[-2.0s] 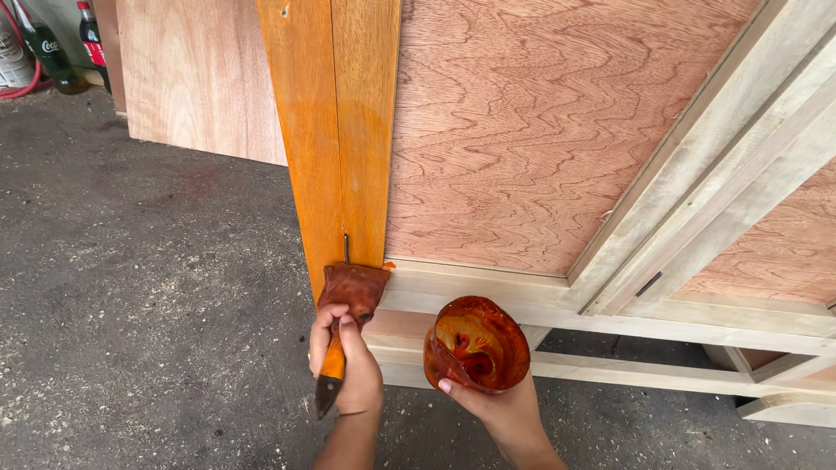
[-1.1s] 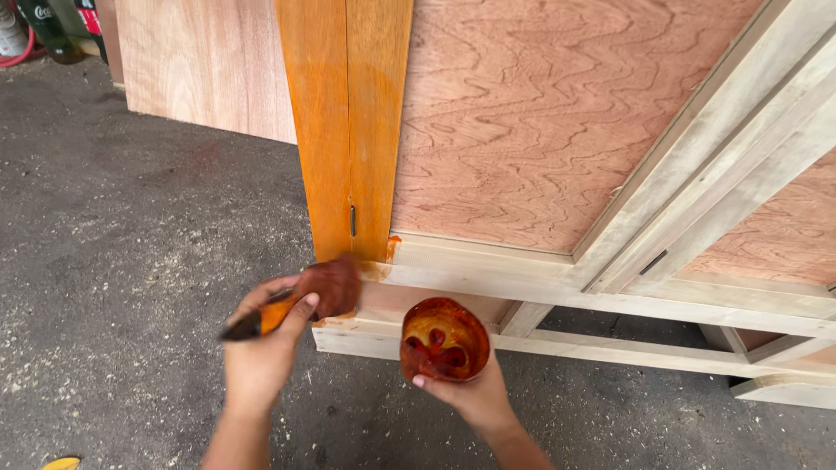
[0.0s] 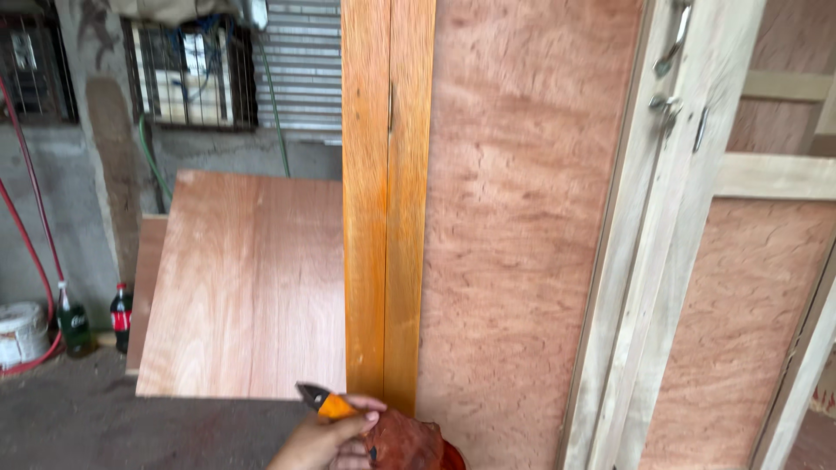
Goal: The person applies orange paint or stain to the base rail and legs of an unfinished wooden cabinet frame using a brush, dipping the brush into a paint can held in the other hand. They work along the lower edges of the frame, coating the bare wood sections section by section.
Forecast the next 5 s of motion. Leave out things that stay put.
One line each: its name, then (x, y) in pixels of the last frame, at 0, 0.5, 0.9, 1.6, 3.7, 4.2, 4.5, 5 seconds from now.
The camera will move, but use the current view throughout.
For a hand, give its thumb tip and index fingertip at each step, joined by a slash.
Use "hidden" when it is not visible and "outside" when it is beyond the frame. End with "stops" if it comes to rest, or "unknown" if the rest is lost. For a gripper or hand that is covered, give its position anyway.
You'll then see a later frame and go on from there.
orange-handled brush with cloth-wrapped head: (372, 430) (389, 378) (407, 196) (396, 413) (387, 74) (396, 294) (413, 264) (391, 355)
plastic cup of orange stain: outside outside (456, 466) outside hidden hidden hidden outside
left hand: (375, 418)/(379, 411) (393, 385)/(401, 370) (394, 209)/(417, 206) (397, 433)/(411, 421) (375, 110)/(398, 66) (394, 327)/(407, 306) (383, 276)/(414, 272) (388, 389)/(399, 364)

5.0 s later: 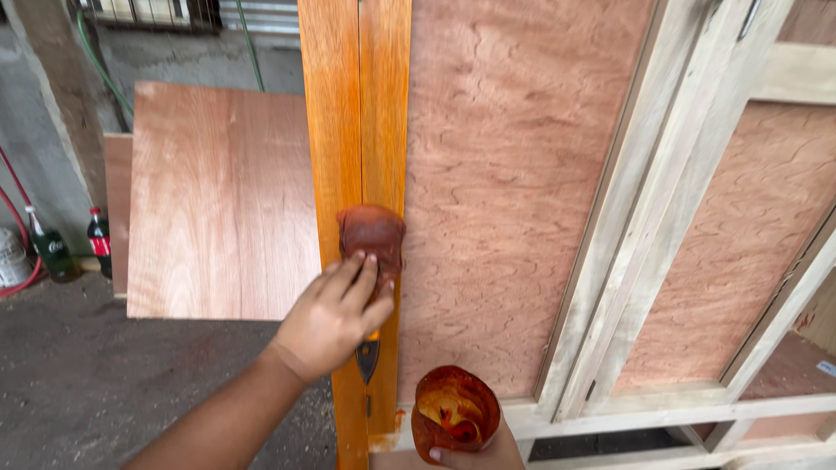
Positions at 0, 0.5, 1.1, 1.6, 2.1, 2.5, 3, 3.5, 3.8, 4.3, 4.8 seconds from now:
orange-handled brush with cloth-wrapped head: (371, 277) (364, 442) outside outside outside outside outside outside outside outside outside
plastic cup of orange stain: (455, 414) (445, 459) outside outside outside outside outside outside outside outside outside
left hand: (367, 310)/(379, 286) (364, 463)/(377, 426) outside outside outside outside outside outside outside outside outside
right hand: (435, 450)/(453, 385) outside/(457, 425) outside outside outside outside outside outside outside outside outside

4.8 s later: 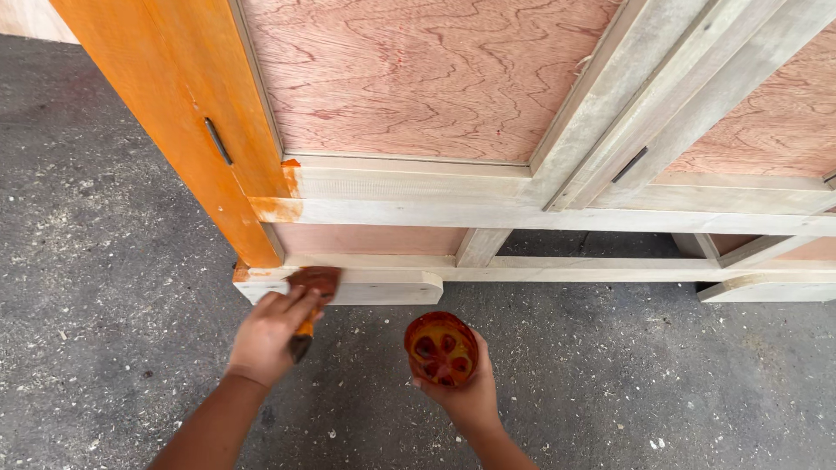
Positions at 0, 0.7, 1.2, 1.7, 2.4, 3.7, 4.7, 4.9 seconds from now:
orange-handled brush with cloth-wrapped head: (310, 303) (313, 304) (248, 290) (240, 282) (427, 293) (428, 303) (444, 307) (420, 298)
plastic cup of orange stain: (441, 349) (436, 353) (424, 353) (422, 351) (443, 367) (422, 378) (418, 390) (408, 378)
left hand: (307, 330)/(316, 290) (303, 321)/(318, 290) (243, 321)/(255, 287) (243, 292)/(249, 273) (410, 321)/(426, 299) (432, 312)/(424, 305) (447, 314)/(448, 300) (414, 317)/(417, 299)
right hand: (414, 380)/(455, 329) (412, 384)/(452, 334) (399, 386)/(441, 332) (397, 386)/(439, 330) (419, 399)/(466, 346) (400, 405)/(445, 351) (384, 403)/(436, 344) (386, 403)/(431, 346)

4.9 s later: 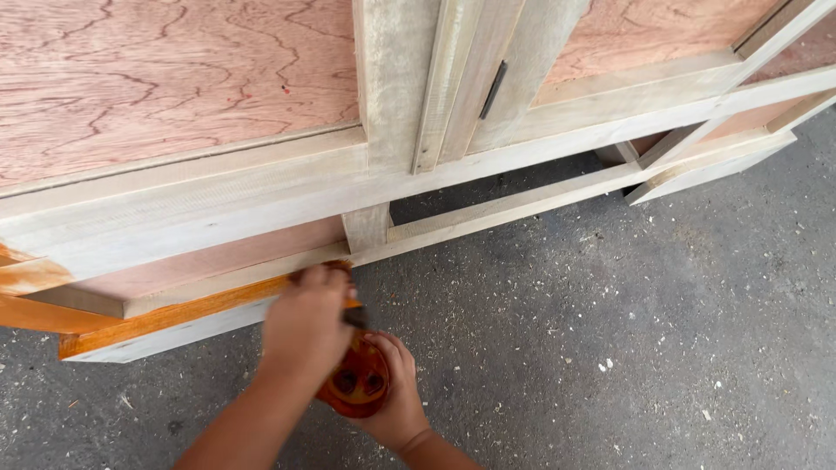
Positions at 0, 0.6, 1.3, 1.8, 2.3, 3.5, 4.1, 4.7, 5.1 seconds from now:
orange-handled brush with cloth-wrapped head: (340, 292) (336, 304) (293, 329) (297, 313) (345, 292) (72, 368) (74, 359) (328, 303) (352, 284)
plastic cup of orange stain: (355, 379) (354, 373) (354, 375) (350, 372) (357, 377) (333, 381) (348, 374) (376, 374) (365, 374)
left hand: (339, 316)/(337, 295) (351, 309)/(338, 307) (314, 325)/(307, 310) (310, 314)/(303, 303) (357, 315)/(353, 296) (84, 368)/(67, 365) (84, 353)/(69, 356) (336, 321)/(338, 304) (369, 303)/(360, 292)
right hand: (338, 412)/(371, 337) (337, 411)/(370, 336) (343, 411)/(376, 339) (339, 410)/(372, 337) (345, 415)/(375, 339) (322, 417)/(349, 343) (338, 409)/(366, 336) (361, 411)/(397, 340) (354, 414)/(391, 341)

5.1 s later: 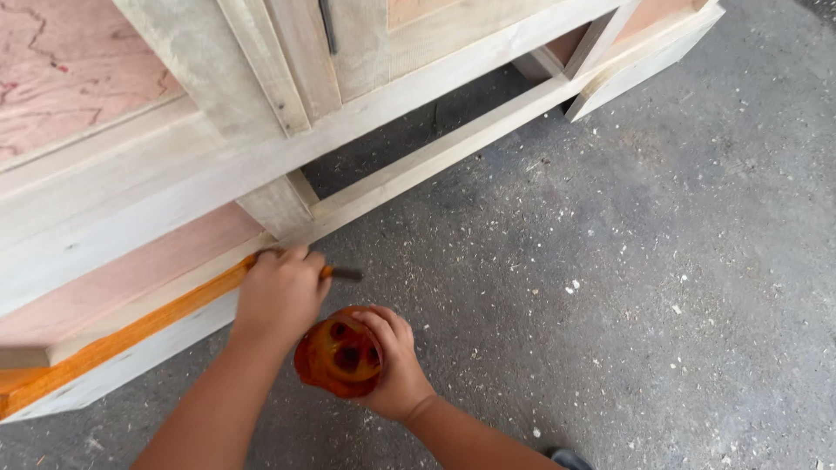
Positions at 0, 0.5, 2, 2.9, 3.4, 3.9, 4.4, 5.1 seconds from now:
orange-handled brush with cloth-wrapped head: (303, 268) (272, 375) (212, 415) (104, 441) (214, 343) (275, 301) (90, 437) (299, 294)
plastic cup of orange stain: (340, 352) (334, 363) (314, 377) (319, 362) (370, 335) (383, 323) (368, 329) (386, 328)
left hand: (325, 282)/(314, 274) (296, 376)/(291, 349) (153, 435)/(159, 423) (120, 467)/(101, 457) (241, 358)/(218, 351) (271, 324)/(275, 317) (114, 453)/(93, 450) (312, 327)/(304, 307)
right hand: (339, 392)/(358, 314) (323, 406)/(342, 322) (307, 419)/(303, 339) (318, 400)/(328, 322) (359, 372)/(377, 299) (371, 359)/(393, 286) (354, 369)/(374, 295) (375, 363)/(394, 292)

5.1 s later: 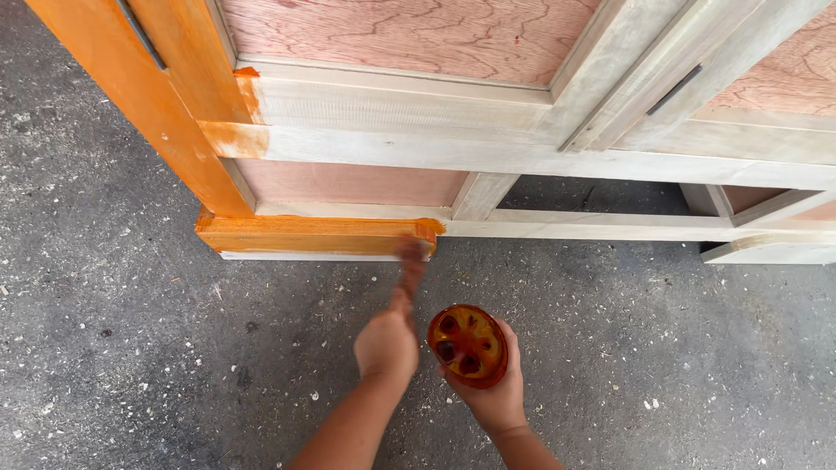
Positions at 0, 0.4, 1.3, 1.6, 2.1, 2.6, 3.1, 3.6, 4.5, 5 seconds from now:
orange-handled brush with cloth-wrapped head: (408, 277) (248, 274) (228, 294) (226, 282) (237, 280) (349, 276) (219, 274) (339, 272) (387, 288) (364, 292)
plastic cup of orange stain: (468, 346) (450, 339) (456, 339) (464, 339) (467, 340) (470, 335) (472, 337) (473, 342) (492, 327) (490, 324)
left hand: (404, 309)/(403, 290) (243, 302)/(239, 290) (239, 303)/(247, 306) (235, 287)/(242, 293) (255, 279)/(262, 288) (351, 279)/(353, 287) (236, 278)/(243, 279) (354, 279)/(364, 283) (367, 318)/(360, 302) (345, 321)/(354, 329)
right hand: (442, 370)/(489, 320) (423, 367)/(470, 314) (428, 363)/(475, 312) (435, 364)/(482, 313) (437, 366)/(486, 313) (439, 360)/(488, 307) (442, 361)/(490, 309) (440, 365)/(490, 314) (459, 344)/(518, 307) (455, 342)/(512, 304)

